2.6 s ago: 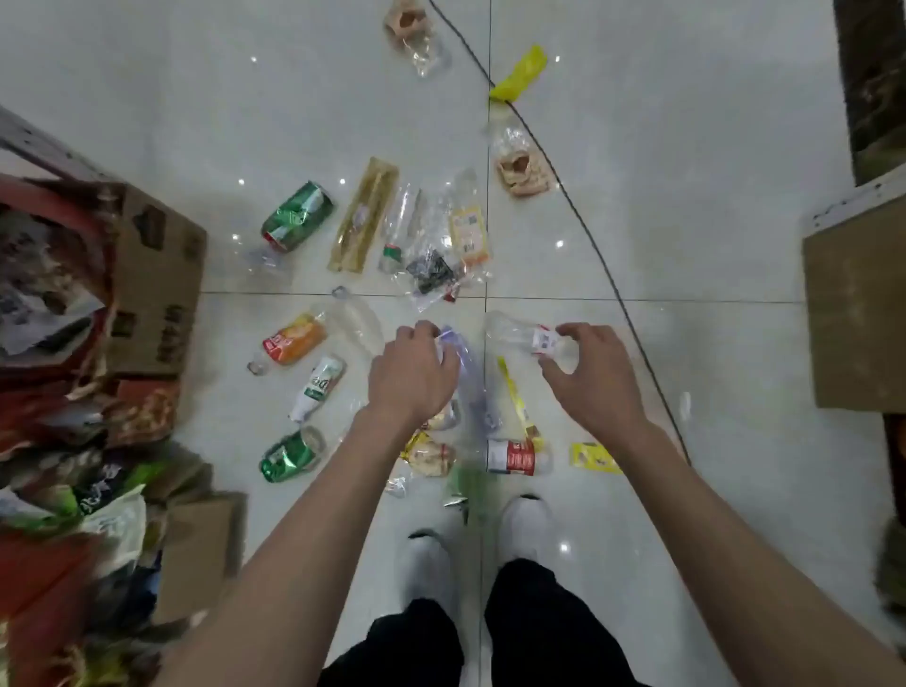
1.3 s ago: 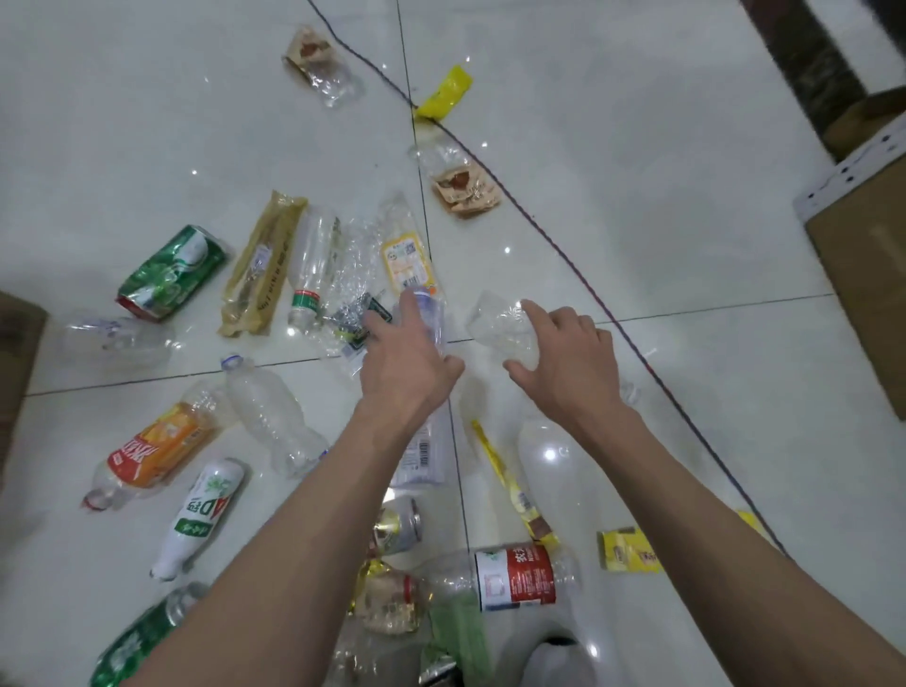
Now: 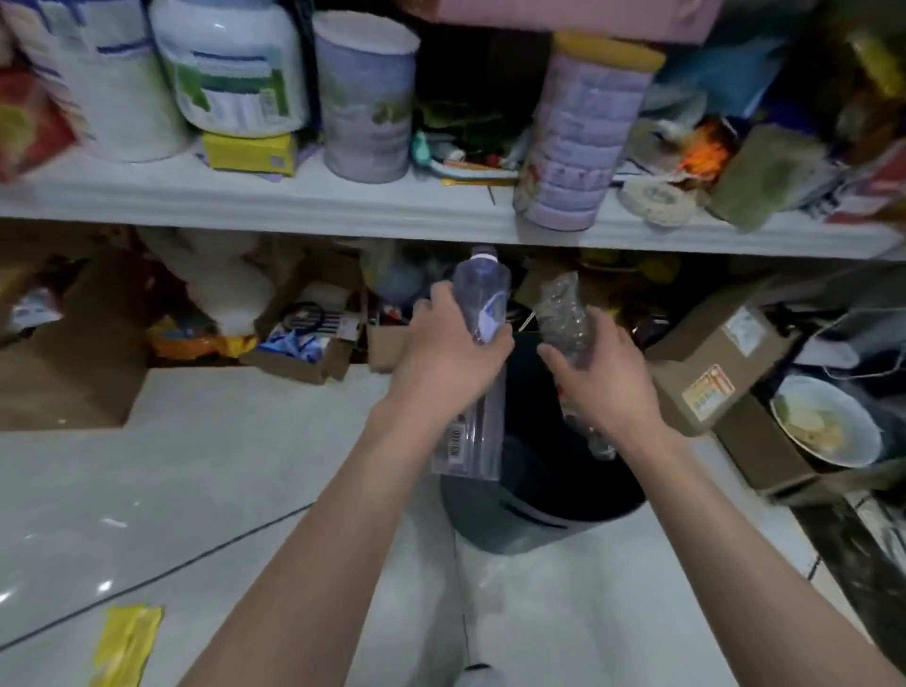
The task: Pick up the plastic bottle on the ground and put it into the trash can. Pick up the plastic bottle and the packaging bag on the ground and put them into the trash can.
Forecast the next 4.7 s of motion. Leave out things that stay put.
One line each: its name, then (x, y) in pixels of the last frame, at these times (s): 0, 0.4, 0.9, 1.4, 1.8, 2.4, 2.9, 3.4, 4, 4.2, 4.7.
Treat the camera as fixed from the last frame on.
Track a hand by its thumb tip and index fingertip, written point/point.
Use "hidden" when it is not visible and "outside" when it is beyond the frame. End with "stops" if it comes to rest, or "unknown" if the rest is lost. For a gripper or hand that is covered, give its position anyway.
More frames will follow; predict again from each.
clear bottle with purple label: (476, 368) (526, 436) (486, 456) stops
clear bottle with white label: (573, 361) (581, 430) (518, 462) stops
clear bottle with red label: outside outside outside outside outside outside outside outside outside (79, 518) (461, 329)
yellow ice cream wrapper: (125, 647) (125, 647) (125, 647) (125, 647) (125, 647) (129, 668) (130, 676) outside (119, 502) (249, 425) (593, 361)
left hand: (509, 323)/(464, 292) (553, 365)/(508, 342) (428, 368)/(401, 346) outside outside outside outside outside outside (124, 528)/(53, 466) (523, 330)/(468, 264)
right hand: (541, 347)/(585, 313) (569, 396)/(609, 383) (499, 348)/(533, 328) (92, 460)/(148, 398) (40, 677)/(56, 609) outside outside outside (94, 523)/(114, 516) (234, 435)/(249, 428) (610, 349)/(606, 356)

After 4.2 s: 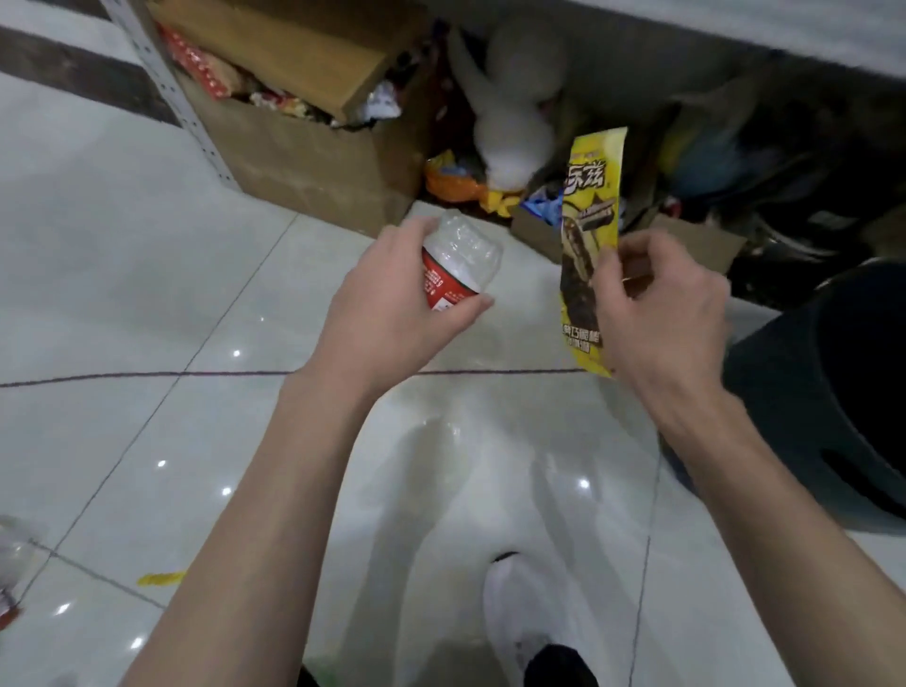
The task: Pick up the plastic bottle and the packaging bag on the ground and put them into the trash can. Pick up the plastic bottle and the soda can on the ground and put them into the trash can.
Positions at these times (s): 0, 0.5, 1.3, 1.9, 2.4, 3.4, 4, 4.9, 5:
clear bottle with red label: (442, 279) outside outside hidden hidden hidden hidden hidden hidden
yellow ice cream wrapper: (592, 252) outside (861, 422) stops
clear plastic cup with blue print: outside outside outside outside outside outside outside outside (139, 286)
silver drink can: outside outside outside outside outside outside outside (156, 231) (313, 208)
left hand: (495, 298)/(443, 221) outside outside/(898, 205) (160, 297)/(128, 268) outside outside outside (52, 386)/outside (214, 332)/(99, 207)
right hand: (611, 247)/(610, 251) outside outside (293, 250)/(301, 221) outside outside outside (143, 276)/(136, 204) (305, 247)/(311, 182)

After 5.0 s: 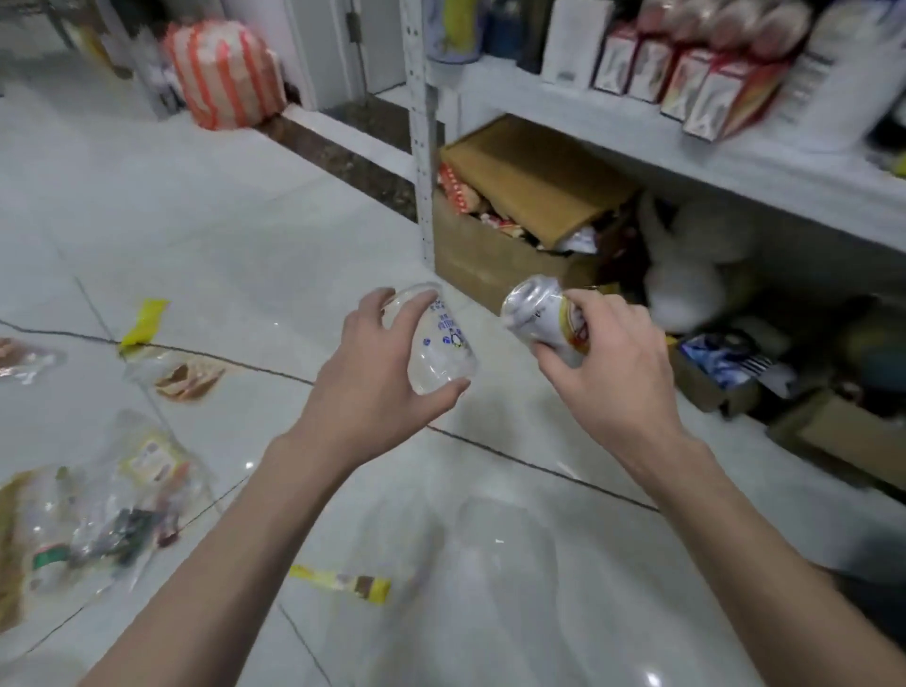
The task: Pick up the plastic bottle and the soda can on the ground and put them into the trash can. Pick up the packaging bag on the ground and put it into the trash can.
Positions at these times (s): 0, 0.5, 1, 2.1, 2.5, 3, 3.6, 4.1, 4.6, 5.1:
clear plastic cup with blue print: (433, 340) outside outside hidden hidden hidden hidden hidden hidden hidden
silver drink can: (549, 317) outside outside hidden hidden hidden hidden hidden hidden hidden
beige snack packet: outside outside outside outside outside outside outside outside outside (277, 572)
long thin yellow wrapper: (340, 582) (340, 582) (340, 582) (340, 582) (340, 582) (340, 582) (324, 568) (332, 575) (333, 587) (358, 485)
left hand: (467, 384)/(434, 287) outside outside (690, 441)/(672, 376) (379, 478)/(354, 426) (173, 666)/(129, 627) outside outside outside (286, 599)/(274, 550)
right hand: (541, 344)/(561, 302) outside outside (809, 475)/(849, 447) (476, 453)/(493, 416) (281, 581)/(286, 534) (323, 613)/(324, 575) (339, 601)/(343, 589) (339, 599)/(337, 592) (364, 507)/(358, 496)

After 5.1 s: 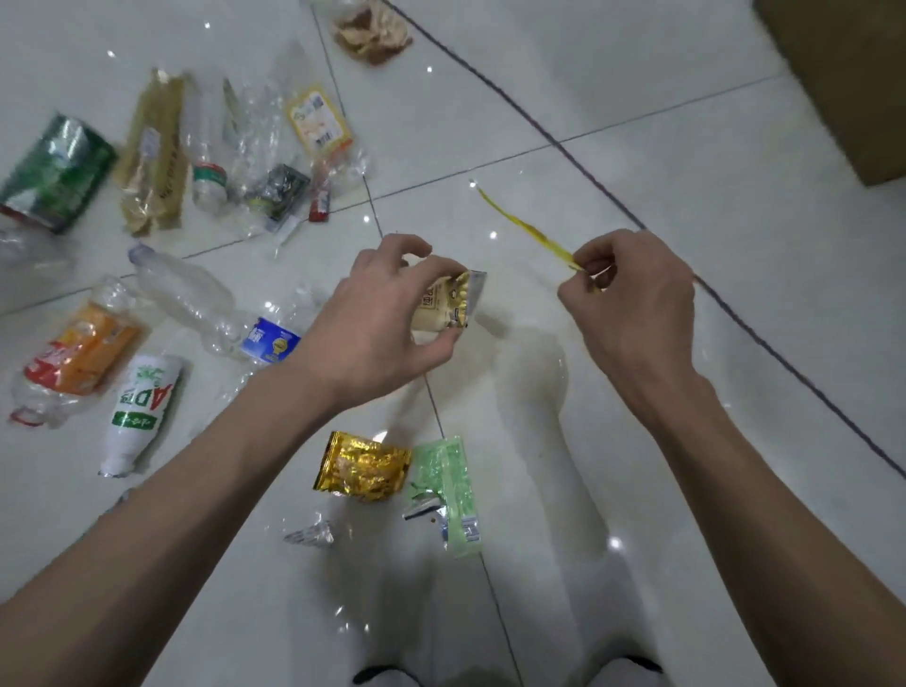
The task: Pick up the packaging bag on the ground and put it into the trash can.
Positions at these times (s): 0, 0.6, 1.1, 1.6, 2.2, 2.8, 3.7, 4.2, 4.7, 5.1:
beige snack packet: (446, 300) outside hidden outside hidden hidden hidden hidden hidden hidden
long thin yellow wrapper: (559, 252) outside outside hidden hidden hidden hidden hidden hidden hidden
left hand: (460, 334)/(459, 272) outside unknown
right hand: (582, 277)/(578, 260) outside unknown

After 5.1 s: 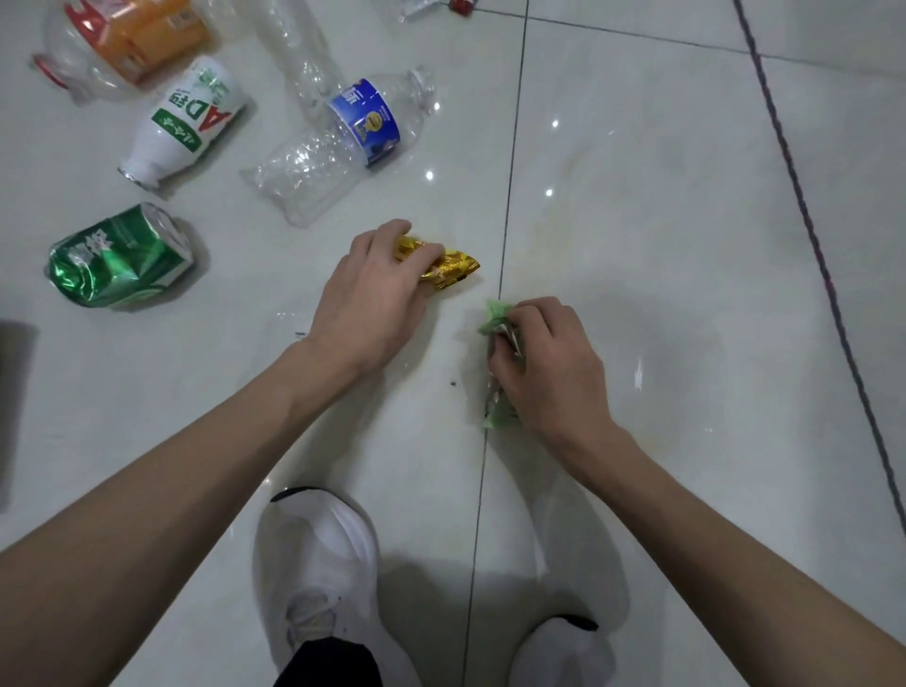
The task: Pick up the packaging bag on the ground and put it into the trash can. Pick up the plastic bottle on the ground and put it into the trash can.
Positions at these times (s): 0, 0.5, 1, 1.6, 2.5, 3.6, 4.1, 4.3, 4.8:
gold foil wrapper: (436, 262) (721, 93) outside hidden hidden hidden hidden hidden hidden
green torn wrapper: (500, 363) (814, 258) outside hidden hidden hidden hidden hidden hidden
small clear plastic wrapper: (294, 327) (294, 327) (294, 327) (294, 327) (294, 327) (294, 327) (294, 327) (294, 327) (327, 335)
clear bottle with blue label: (343, 142) (343, 142) (343, 142) (343, 142) (343, 142) (343, 142) (343, 142) (343, 142) (363, 163)
left hand: (419, 282)/(434, 244) (675, 126)/(738, 53) outside unknown
right hand: (507, 335)/(514, 330) outside outside unknown

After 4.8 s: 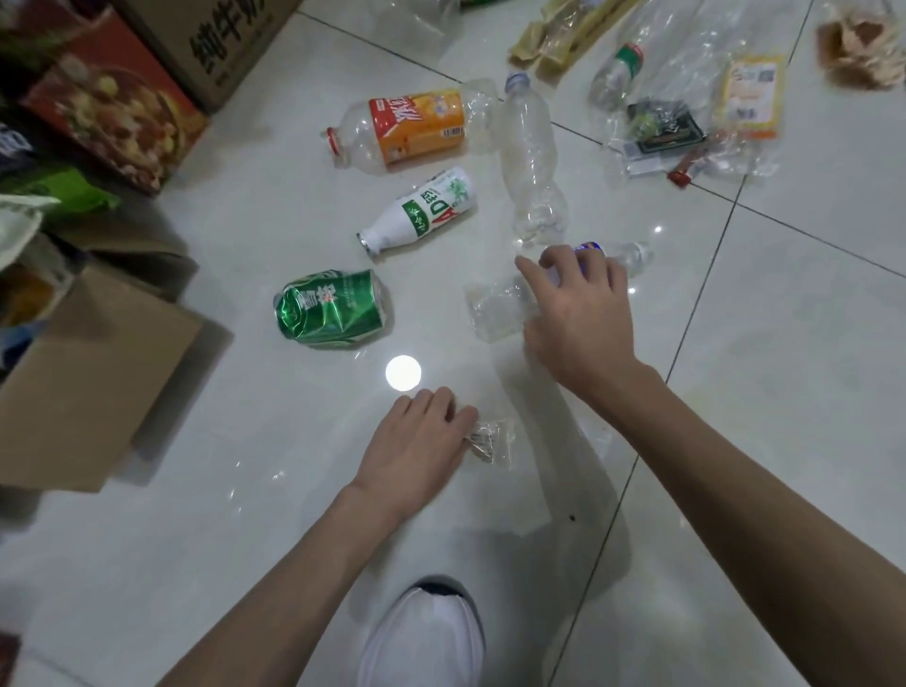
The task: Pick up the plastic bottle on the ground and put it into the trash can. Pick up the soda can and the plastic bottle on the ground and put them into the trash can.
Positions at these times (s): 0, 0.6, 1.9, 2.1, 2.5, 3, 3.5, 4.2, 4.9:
small clear plastic wrapper: (486, 441) (560, 344) hidden hidden hidden hidden hidden hidden hidden
clear bottle with blue label: (555, 286) (694, 321) hidden hidden hidden hidden hidden hidden hidden
left hand: (453, 447)/(457, 429) (535, 339)/(531, 334) unknown
right hand: (556, 324)/(536, 272) (650, 325)/(688, 277) unknown

